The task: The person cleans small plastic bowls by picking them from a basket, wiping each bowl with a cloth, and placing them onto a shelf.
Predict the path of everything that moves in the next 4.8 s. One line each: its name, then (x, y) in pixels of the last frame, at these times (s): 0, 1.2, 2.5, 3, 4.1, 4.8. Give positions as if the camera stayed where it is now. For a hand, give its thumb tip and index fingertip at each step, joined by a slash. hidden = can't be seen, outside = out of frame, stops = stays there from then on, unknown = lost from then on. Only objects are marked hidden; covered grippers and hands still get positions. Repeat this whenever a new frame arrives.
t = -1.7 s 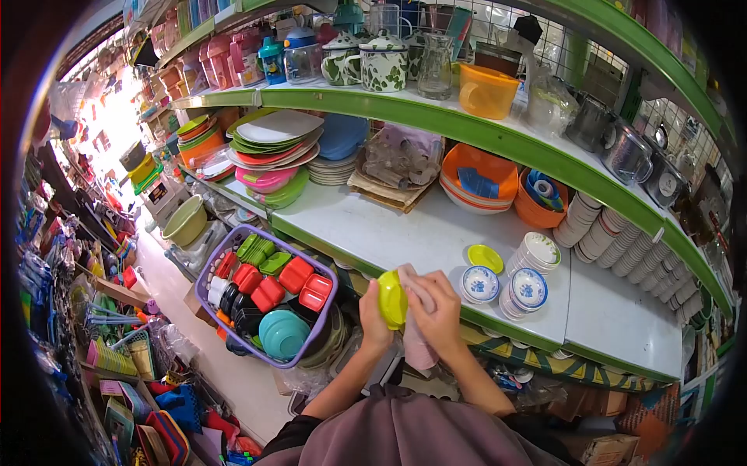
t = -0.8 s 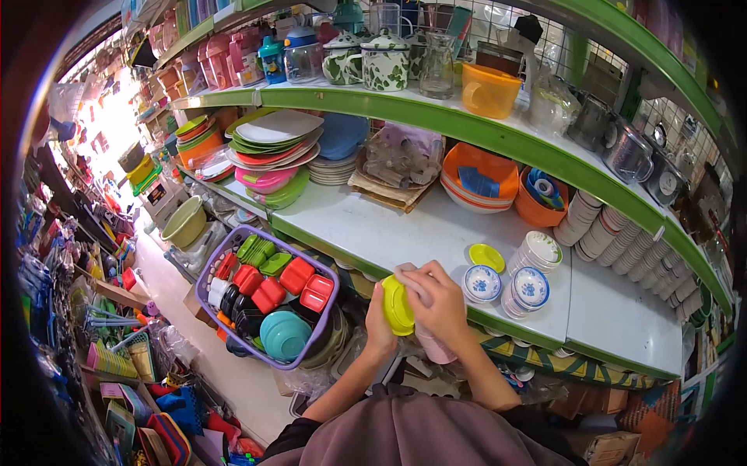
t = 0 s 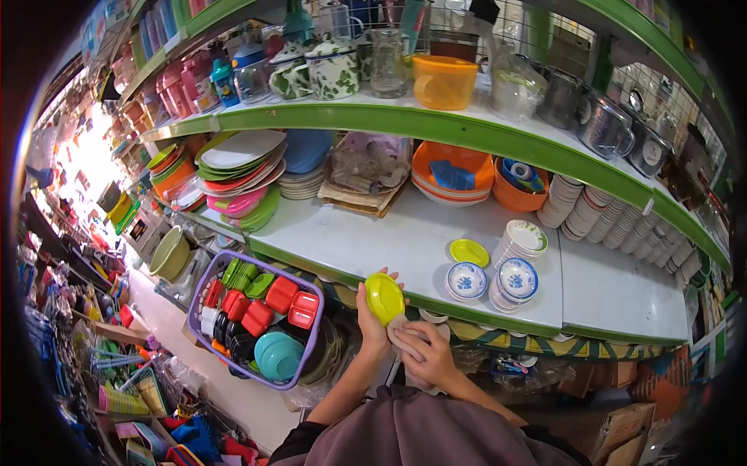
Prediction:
small yellow plastic bowl: (384, 298) (468, 254) stops
pink cloth: (404, 341) (467, 350) (412, 260) (401, 270) stops
stack of teal plastic bowls: (279, 355) (279, 355) (279, 355) (279, 355) (264, 347) (288, 306)
left hand: (360, 284)/(386, 268) (423, 271)/(429, 268) (388, 273)/(381, 253) (303, 311)/(292, 301) (266, 353)/(250, 345) (278, 302)/(263, 306)
right hand: (404, 349)/(397, 331) (464, 341)/(465, 329) (397, 261)/(408, 247) (347, 278)/(345, 268) (271, 356)/(268, 326) (285, 299)/(285, 282)

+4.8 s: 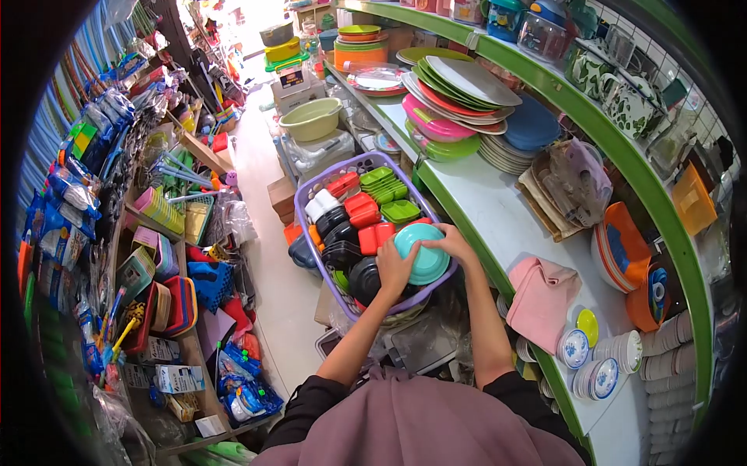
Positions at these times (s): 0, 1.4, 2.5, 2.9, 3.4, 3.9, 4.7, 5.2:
pink cloth: (542, 299) (542, 299) (542, 299) (542, 299) (542, 299) (542, 299) (552, 309) (533, 384)
small green plastic bowl: hidden hidden (338, 278) (371, 288) (371, 288) (447, 290) (528, 303) (540, 343)
left hand: (418, 244)/(396, 235) (321, 281)/(323, 273) (324, 278)/(325, 271) (360, 289)/(354, 284) (358, 283)/(356, 280) (425, 269)/(448, 253) (519, 268)/(546, 266) (548, 309)/(563, 317)
right hand: (422, 244)/(429, 227) (344, 283)/(333, 272) (340, 271)/(339, 267) (383, 278)/(378, 271) (384, 280)/(384, 276) (502, 284)/(498, 284) (597, 279)/(592, 281) (601, 354)/(587, 350)

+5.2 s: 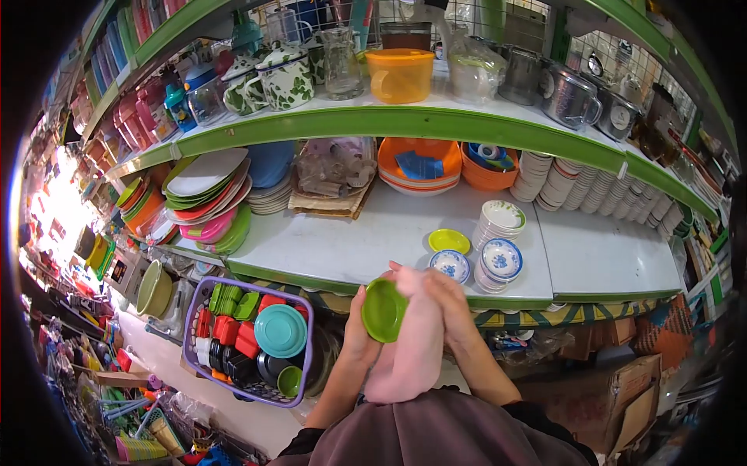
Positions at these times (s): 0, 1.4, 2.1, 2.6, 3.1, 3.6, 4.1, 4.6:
pink cloth: (412, 341) (447, 348) (442, 351) (424, 341) (417, 366) (411, 351) (399, 352) (404, 371)
small green plastic bowl: (384, 310) (417, 306) (415, 306) (411, 299) (400, 303) (397, 318) (386, 303) (391, 302)
left hand: (357, 286)/(385, 275) (401, 279)/(423, 266) (399, 280)/(422, 271) (399, 276)/(420, 267) (382, 285)/(410, 280) (383, 297)/(407, 285) (367, 284)/(393, 275) (369, 284)/(394, 274)
right hand: (426, 275)/(410, 284) (432, 297)/(423, 283) (431, 305)/(424, 293) (420, 307)/(416, 295) (404, 325)/(398, 319) (414, 299)/(410, 291) (394, 328)/(384, 317) (396, 330)/(389, 319)

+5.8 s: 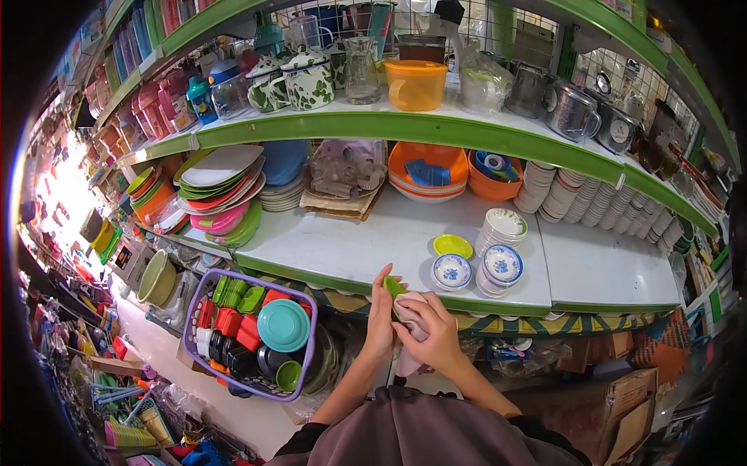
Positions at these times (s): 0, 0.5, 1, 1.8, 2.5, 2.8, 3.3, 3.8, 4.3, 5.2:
pink cloth: (411, 338) (414, 362) (422, 329) (432, 337) (420, 339) (411, 331) (406, 352) (444, 313) (422, 320) (416, 315)
small green plastic bowl: (396, 295) (403, 301) (402, 308) (381, 299) (401, 321) (395, 317) (375, 305) (392, 304) (399, 307) (393, 302)
left hand: (381, 287)/(390, 267) (371, 282)/(405, 264) (374, 295)/(406, 274) (350, 284)/(387, 266) (384, 292)/(403, 282) (379, 298)/(399, 300) (344, 294)/(363, 272) (360, 294)/(392, 279) (370, 283)/(395, 269) (370, 282)/(394, 269)
right hand: (398, 322)/(403, 302) (424, 305)/(419, 297) (411, 291)/(410, 278) (434, 305)/(430, 289) (414, 308)/(408, 291) (412, 305)/(408, 286) (401, 342)/(399, 326) (390, 325)/(378, 312) (417, 307)/(409, 289) (414, 291)/(407, 270)

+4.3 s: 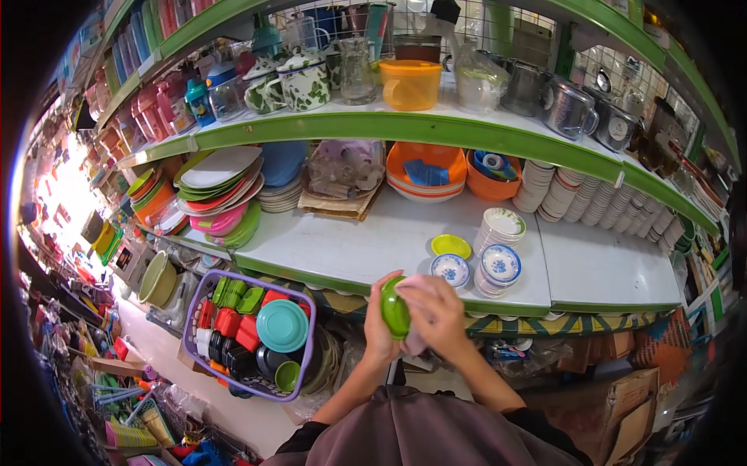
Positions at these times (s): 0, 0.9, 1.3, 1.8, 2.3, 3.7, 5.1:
pink cloth: (418, 320) (412, 315) (401, 334) (396, 336) (423, 342) (333, 376) (358, 313)
small green plastic bowl: (394, 308) (389, 302) (387, 296) (375, 297) (412, 249) (450, 247) (450, 247)
small green plastic bowl: (287, 375) (287, 375) (287, 375) (287, 375) (287, 375) (282, 374) (335, 299)
left hand: (366, 283)/(391, 269) (366, 282)/(391, 269) (368, 279)/(393, 268) (351, 283)/(370, 265) (426, 259)/(405, 224) (279, 378)/(273, 374) (319, 289)/(335, 261)
right hand: (413, 307)/(404, 289) (409, 291)/(402, 270) (401, 308)/(399, 290) (390, 325)/(388, 311) (438, 304)/(441, 296) (316, 349)/(308, 329) (347, 296)/(343, 283)

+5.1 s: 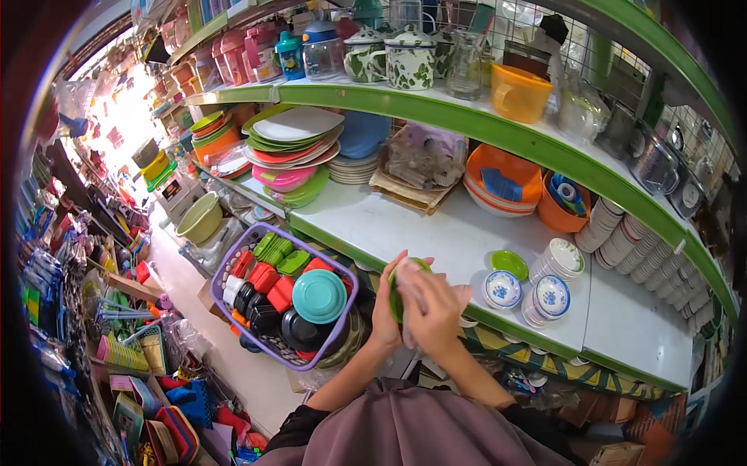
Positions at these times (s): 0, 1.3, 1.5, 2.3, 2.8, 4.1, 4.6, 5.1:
pink cloth: (414, 309) (394, 344) (401, 345) (415, 343) (405, 315) (402, 336) (394, 360) (411, 338)
small green plastic bowl: (403, 290) (367, 291) (367, 297) (370, 310) (360, 313) (372, 317) (373, 305) (377, 321)
left hand: (381, 273)/(403, 249) (359, 275)/(379, 254) (359, 278)/(382, 259) (363, 283)/(387, 266) (357, 289)/(376, 269) (369, 293)/(392, 276) (361, 290)/(384, 273) (367, 293)/(389, 278)
right hand: (408, 289)/(409, 274) (385, 312)/(385, 298) (394, 301)/(395, 286) (398, 298)/(392, 283) (388, 307)/(387, 294) (396, 319)/(390, 308) (389, 325)/(386, 315) (407, 302)/(407, 287)

